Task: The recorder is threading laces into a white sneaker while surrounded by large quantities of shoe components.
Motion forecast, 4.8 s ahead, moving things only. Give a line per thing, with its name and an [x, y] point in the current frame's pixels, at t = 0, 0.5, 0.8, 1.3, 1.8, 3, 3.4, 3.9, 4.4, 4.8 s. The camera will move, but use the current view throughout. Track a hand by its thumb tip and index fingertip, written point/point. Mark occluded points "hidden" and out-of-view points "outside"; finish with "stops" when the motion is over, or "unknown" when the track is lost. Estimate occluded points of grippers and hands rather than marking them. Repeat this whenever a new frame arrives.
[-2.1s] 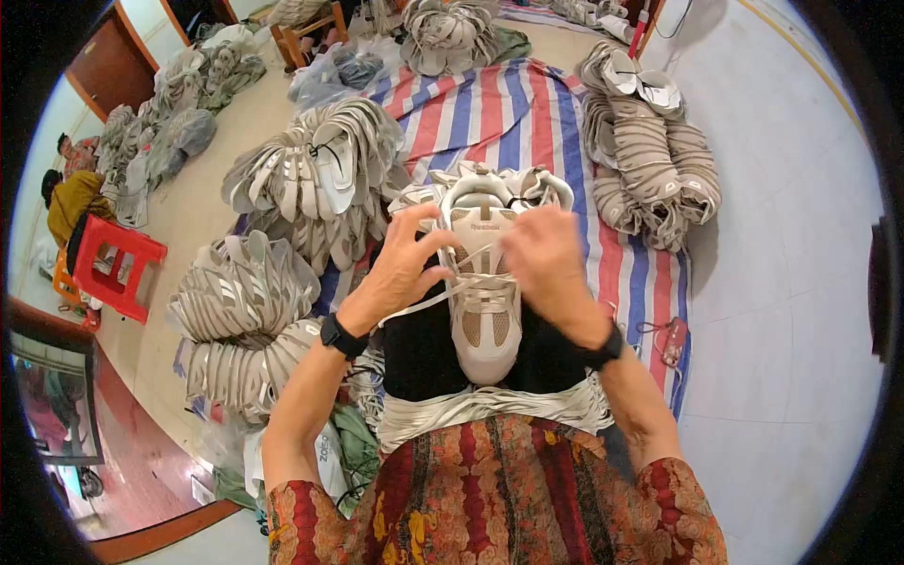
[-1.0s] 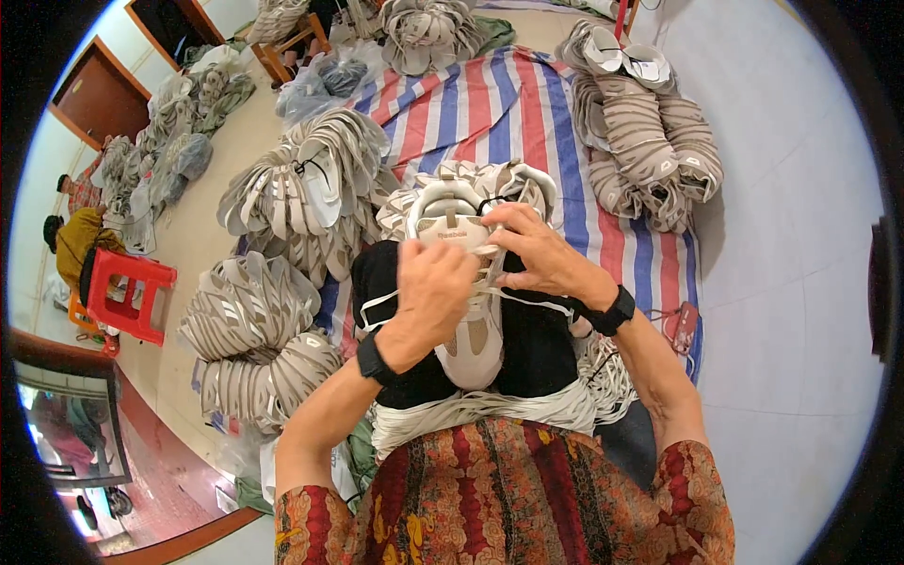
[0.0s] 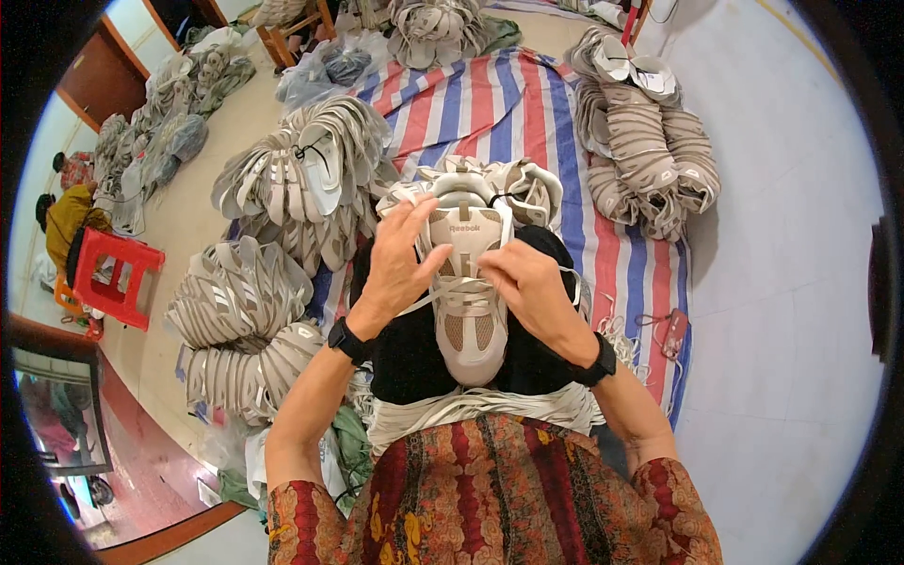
white shoelace: [463, 287] [466, 285] [464, 284] [442, 286] [447, 278] [462, 281] [470, 278] [474, 271] [471, 281] [473, 280]
left hand: [437, 240]/[433, 203] [452, 256]/[443, 205] [445, 251]/[441, 207] [394, 247]/[394, 213] [379, 243]/[381, 221] [451, 254]/[452, 249] [454, 256]/[453, 250] [446, 264]/[450, 256] [442, 265]/[441, 262] [450, 264]/[451, 260]
right hand: [489, 272]/[486, 264] [486, 263]/[489, 258] [478, 265]/[480, 259] [466, 271]/[464, 261] [427, 316]/[429, 310] [471, 286]/[481, 283] [484, 265]/[488, 256] [559, 220]/[566, 226] [484, 258]/[486, 246] [486, 262]/[488, 242]

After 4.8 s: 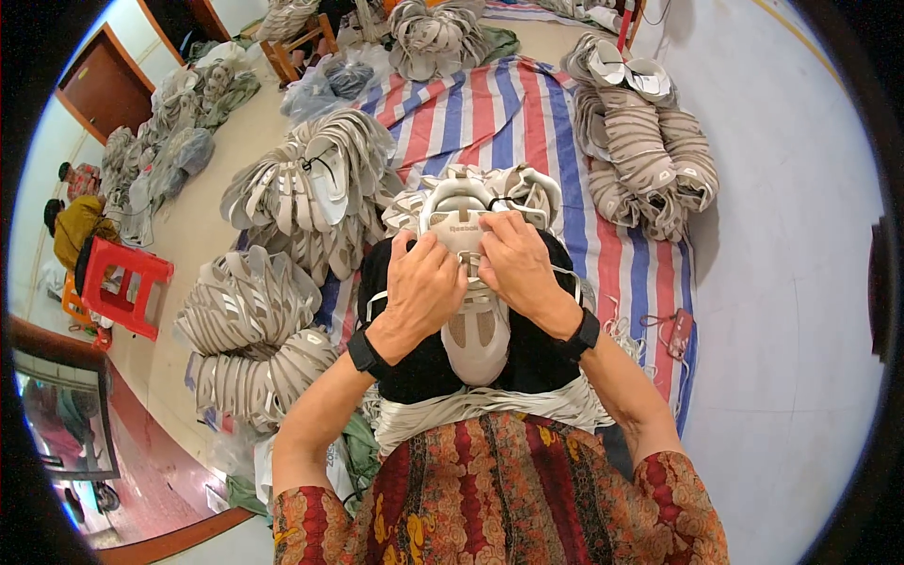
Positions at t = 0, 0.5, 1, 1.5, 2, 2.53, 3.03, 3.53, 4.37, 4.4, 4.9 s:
left hand: [451, 268]/[452, 264] [304, 241]/[299, 253] [410, 260]/[406, 244] [405, 258]/[398, 245] [225, 263]/[222, 262] [426, 322]/[423, 309] [444, 289]/[429, 283] [435, 295]/[433, 290] [418, 287]/[420, 280] [418, 287]/[420, 282] [416, 264]/[411, 253]
right hand: [487, 265]/[488, 246] [630, 199]/[634, 197] [513, 359]/[504, 311] [554, 298]/[549, 277] [513, 270]/[508, 242] [549, 238]/[559, 242] [513, 274]/[520, 253] [493, 270]/[507, 274] [481, 267]/[495, 269] [481, 267]/[495, 270] [558, 233]/[560, 244]

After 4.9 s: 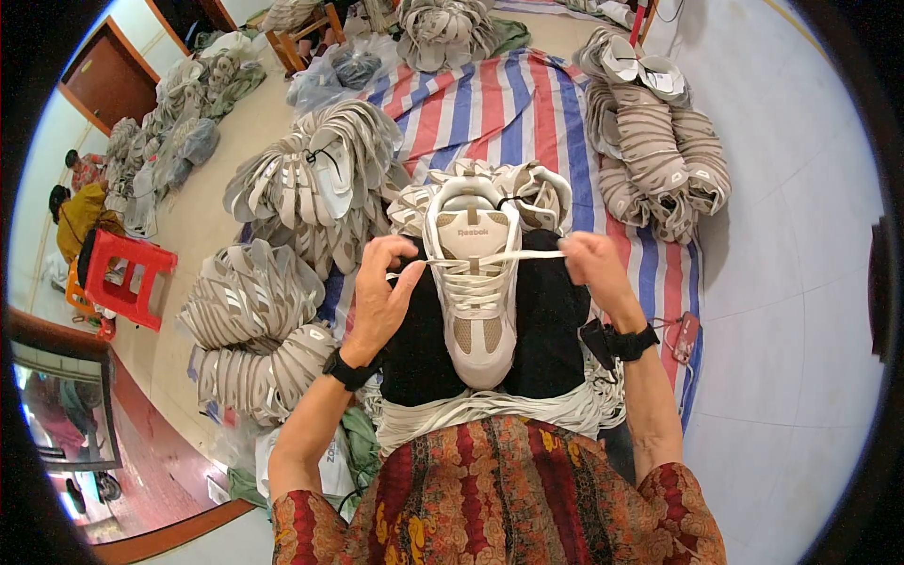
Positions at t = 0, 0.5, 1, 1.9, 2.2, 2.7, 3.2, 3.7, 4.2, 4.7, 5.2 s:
white shoelace: [476, 273] [471, 278] [469, 276] [471, 277] [456, 267] [470, 279] [475, 285] [464, 284] [461, 291] [468, 281] [465, 272]
left hand: [421, 265]/[416, 253] [437, 266]/[436, 248] [438, 273]/[444, 252] [203, 378]/[200, 373] [221, 306]/[224, 298] [431, 226]/[441, 222] [496, 237]/[500, 244] [418, 252]/[424, 252] [436, 264]/[436, 271] [428, 267]/[425, 270] [411, 314]/[402, 301]
right hand: [569, 235]/[570, 247] [505, 261]/[506, 246] [520, 271]/[522, 270] [762, 326]/[766, 319] [638, 282]/[636, 269] [513, 259]/[510, 265] [508, 254]/[515, 256] [452, 257]/[450, 250] [458, 270]/[451, 256] [488, 248]/[494, 246] [506, 249]/[497, 225]

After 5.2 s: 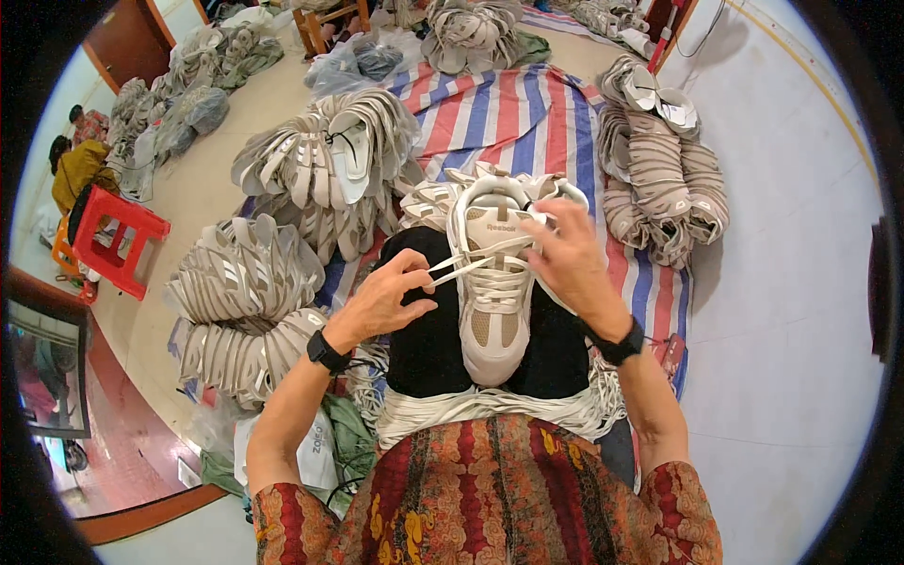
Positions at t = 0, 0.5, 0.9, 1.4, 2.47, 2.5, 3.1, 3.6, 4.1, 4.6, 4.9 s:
left hand: [432, 304]/[425, 290] [452, 258]/[448, 253] [457, 265]/[458, 265] [484, 217]/[486, 210] [308, 213]/[304, 212] [286, 221]/[282, 221] [453, 241]/[450, 231] [455, 239]/[452, 233] [457, 237]/[452, 229] [275, 194]/[272, 190] [408, 247]/[408, 220]
right hand: [535, 251]/[531, 227] [531, 246]/[532, 229] [498, 248]/[497, 234] [539, 262]/[531, 221] [536, 250]/[523, 230] [535, 250]/[522, 230] [533, 324]/[533, 305] [531, 309]/[538, 296] [571, 268]/[575, 266] [549, 280]/[555, 267] [527, 259]/[532, 239]

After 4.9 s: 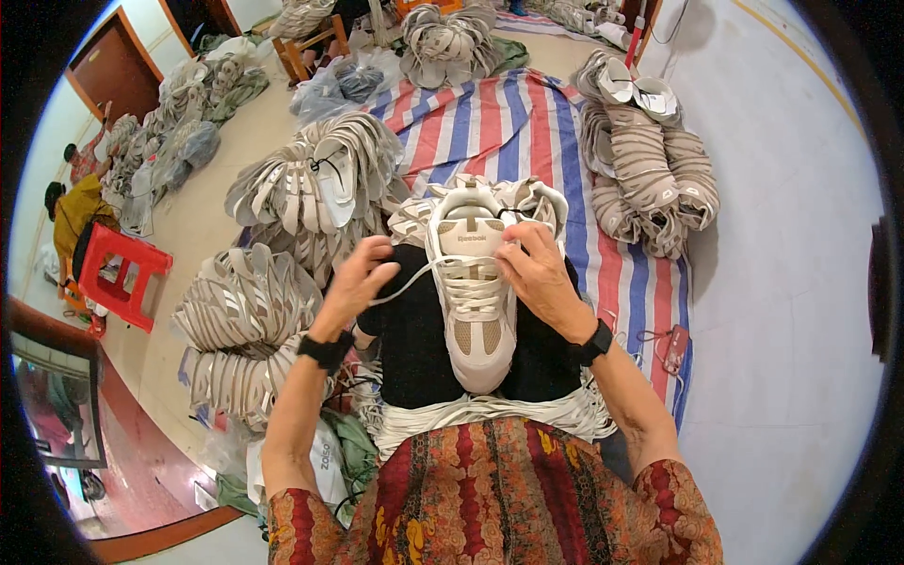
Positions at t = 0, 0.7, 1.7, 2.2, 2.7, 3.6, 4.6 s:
white shoelace: [470, 275] [471, 272] [458, 283] [476, 291] [478, 296] [467, 294] [473, 276]
left hand: [390, 267]/[388, 241] [395, 260]/[383, 273] [269, 260]/[275, 251] [472, 229]/[481, 231] [498, 244]/[503, 247] [436, 267]/[438, 275] [434, 269]/[430, 262]
right hand: [501, 268]/[503, 247] [536, 246]/[542, 251] [583, 274]/[578, 259] [512, 263]/[508, 265] [512, 260]/[511, 264] [464, 266]/[455, 256] [663, 206]/[656, 201]

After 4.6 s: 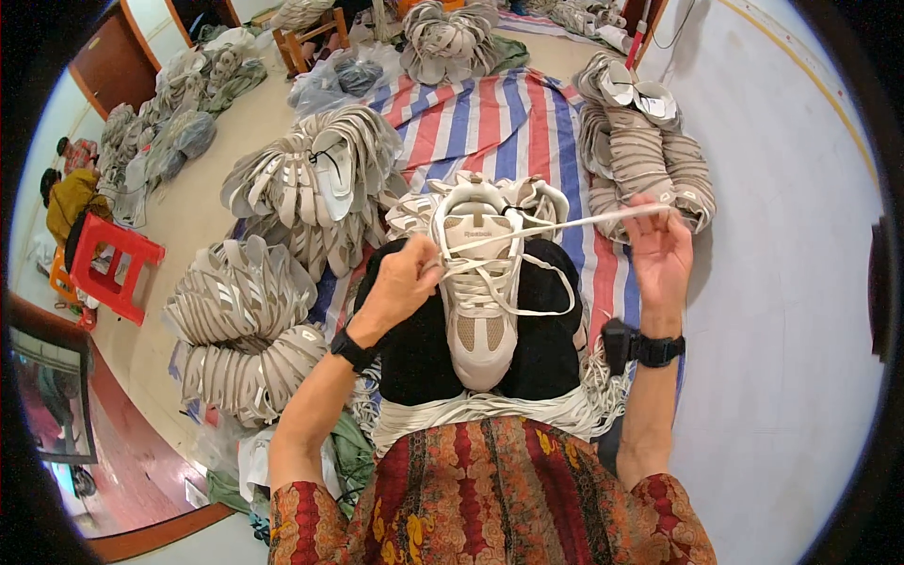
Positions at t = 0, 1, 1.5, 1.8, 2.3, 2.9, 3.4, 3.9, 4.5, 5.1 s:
white shoelace: [477, 273] [480, 296] [474, 268] [474, 269] [478, 264] [476, 273] [475, 273] [479, 282] [473, 279] [468, 289]
left hand: [437, 265]/[432, 258] [501, 252]/[500, 251] [256, 254]/[253, 257] [391, 251]/[388, 230] [382, 264]/[387, 260] [310, 280]/[311, 276] [415, 203]/[419, 194] [499, 233]/[499, 239] [416, 235]/[423, 234] [441, 243]/[434, 245]
right hand: [668, 210]/[660, 204] [516, 257]/[517, 260] [534, 266]/[537, 252] [548, 272]/[553, 267] [611, 256]/[608, 258] [658, 288]/[661, 275] [529, 259]/[520, 258] [519, 251]/[516, 254] [491, 243]/[489, 226] [462, 264]/[452, 248]

